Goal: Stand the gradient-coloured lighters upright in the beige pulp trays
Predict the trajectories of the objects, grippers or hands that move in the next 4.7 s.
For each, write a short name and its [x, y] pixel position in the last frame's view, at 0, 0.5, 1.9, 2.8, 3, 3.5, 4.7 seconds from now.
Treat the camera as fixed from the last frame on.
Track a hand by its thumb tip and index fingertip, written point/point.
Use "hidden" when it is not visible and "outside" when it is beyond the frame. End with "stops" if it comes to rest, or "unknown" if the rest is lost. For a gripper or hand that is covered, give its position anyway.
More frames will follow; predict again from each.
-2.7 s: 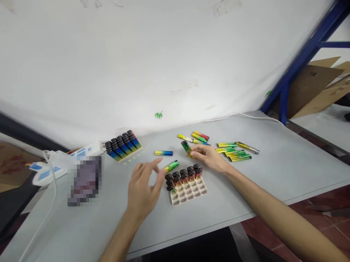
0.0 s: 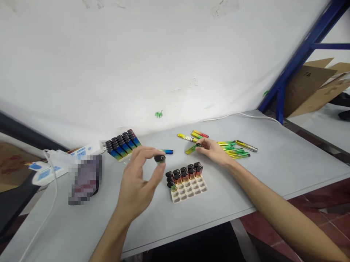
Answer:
green-yellow gradient lighter: [159, 158] [179, 188] [179, 184] stops
green-yellow gradient lighter: [192, 148] [195, 151] [179, 145] [155, 155] [155, 155] [152, 153] hidden
green-yellow gradient lighter: [226, 143] [226, 143] [226, 143] hidden hidden [222, 147] [216, 140]
left hand: [161, 161]/[162, 156] [181, 188]/[185, 183] [184, 149]/[178, 152] [152, 144]/[160, 156] [153, 145]/[160, 157] [149, 144]/[157, 153] [193, 182]/[197, 177]
right hand: [195, 149]/[197, 147] [196, 145]/[198, 144] [192, 148]/[190, 146] [204, 141]/[203, 144] [204, 141]/[203, 144] [218, 142]/[219, 142] [214, 141]/[212, 139]

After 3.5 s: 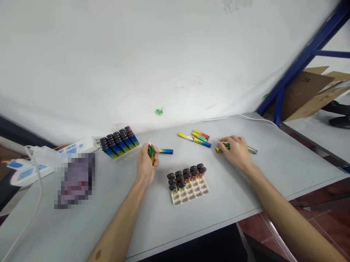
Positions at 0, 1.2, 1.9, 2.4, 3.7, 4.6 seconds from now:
green-yellow gradient lighter: [151, 152] hidden [188, 183] stops
green-yellow gradient lighter: [223, 148] [217, 140] [196, 142] [179, 151] [154, 152] [152, 145]
left hand: [149, 142]/[157, 152] [198, 184]/[202, 180] [183, 166]/[185, 153] [176, 155]/[177, 156] [152, 141]/[158, 153] [157, 145]/[155, 146]
right hand: [219, 143]/[219, 142] [215, 141]/[212, 140] [199, 144]/[197, 135] [184, 150]/[179, 143] [190, 153]/[185, 153] [191, 152]/[186, 153]

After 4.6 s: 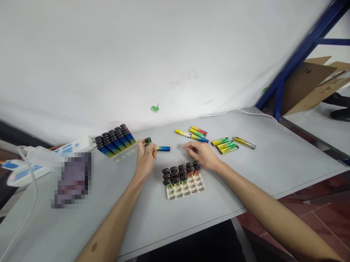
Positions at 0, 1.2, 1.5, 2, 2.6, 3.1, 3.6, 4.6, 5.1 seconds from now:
green-yellow gradient lighter: [148, 143] [191, 169] [192, 178] stops
green-yellow gradient lighter: [230, 149] [230, 149] [229, 149] [209, 157] [164, 149] [148, 152] [145, 153] [144, 152] [152, 146]
left hand: [153, 142]/[151, 143] [191, 179]/[195, 174] [189, 182]/[192, 168] [163, 143]/[167, 147] [166, 145]/[167, 148] [147, 139]/[152, 148] [140, 141]/[152, 151] [139, 141]/[147, 158] [156, 144]/[155, 144]
right hand: [188, 150]/[183, 150] [192, 149]/[187, 149] [222, 149]/[224, 147] [209, 161]/[206, 153] [170, 155]/[170, 154] [178, 149]/[178, 150] [184, 150]/[184, 153] stops

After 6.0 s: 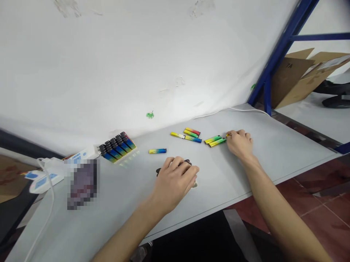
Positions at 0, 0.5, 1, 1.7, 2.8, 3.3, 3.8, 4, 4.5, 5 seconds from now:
gold-silver gradient lighter: [232, 135] [231, 135] [230, 130] [169, 146] [135, 161] [135, 160] [141, 188] [154, 196] [162, 186] [165, 185]
yellow-white gradient lighter: [178, 135] [178, 135] [178, 135] [178, 135] [177, 138] [178, 143] [177, 145] stops
blue-yellow gradient lighter: [194, 139] [194, 139] [194, 139] hidden hidden [201, 142] [197, 141] stops
left hand: [195, 175]/[196, 174] [195, 175]/[196, 174] [191, 174]/[193, 173] [168, 149]/[170, 148] [133, 149]/[141, 160] [132, 148]/[141, 157] [144, 190]/[145, 182] [157, 197]/[158, 189] [164, 190]/[159, 186] [165, 189]/[161, 185]
right hand: [230, 136]/[228, 134] [229, 137]/[229, 134] [227, 132]/[227, 126] [171, 150]/[170, 143] [181, 144]/[181, 139] [180, 149]/[181, 146] [180, 150]/[181, 147] [180, 151]/[181, 147] [180, 150]/[181, 146] [211, 131]/[218, 130]

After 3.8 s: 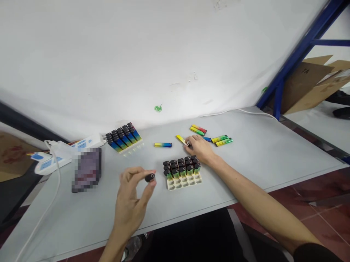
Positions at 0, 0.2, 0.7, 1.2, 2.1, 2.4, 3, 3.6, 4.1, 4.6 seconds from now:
gold-silver gradient lighter: [150, 178] [162, 186] [168, 178] [171, 177] [168, 179] stops
green-yellow gradient lighter: [219, 138] [219, 138] [219, 138] [218, 139] [216, 128] [172, 137] [146, 144] [149, 145] [148, 146] [156, 157]
left hand: [151, 180]/[152, 173] [164, 188]/[165, 180] [170, 182]/[165, 178] [170, 181]/[166, 178] [153, 147]/[153, 152] [170, 140]/[170, 136] [142, 133]/[149, 149] [144, 134]/[152, 149] [143, 134]/[152, 145] unknown
right hand: [186, 146]/[187, 143] [185, 147]/[186, 143] [185, 146]/[187, 143] [219, 130]/[225, 130] [219, 119]/[221, 119] [170, 129]/[175, 129] [199, 130]/[200, 131] [200, 134]/[204, 135] [202, 131]/[203, 133] [201, 123]/[204, 125]

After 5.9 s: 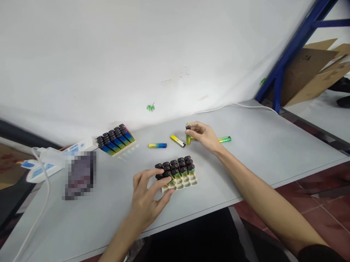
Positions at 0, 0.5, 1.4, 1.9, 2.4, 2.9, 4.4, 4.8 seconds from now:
green-yellow gradient lighter: [188, 135] [175, 139] [140, 151] [142, 150] [137, 138] [173, 184] [177, 180] [177, 180]
green-yellow gradient lighter: [223, 140] [223, 140] [217, 140] [213, 133] [215, 132] [215, 132] [179, 140] [148, 143]
left hand: [166, 183]/[169, 179] [178, 142]/[178, 148] [137, 139]/[146, 150] [141, 139]/[146, 148] [139, 139]/[143, 137] [174, 186]/[178, 182] [180, 143]/[180, 145] [150, 148]/[152, 148]
right hand: [187, 131]/[186, 129] [180, 137]/[181, 138] [214, 134]/[214, 135] [213, 134]/[212, 129] [212, 133]/[214, 129] [213, 133]/[213, 129] [188, 138]/[191, 139] [188, 143]/[187, 144]

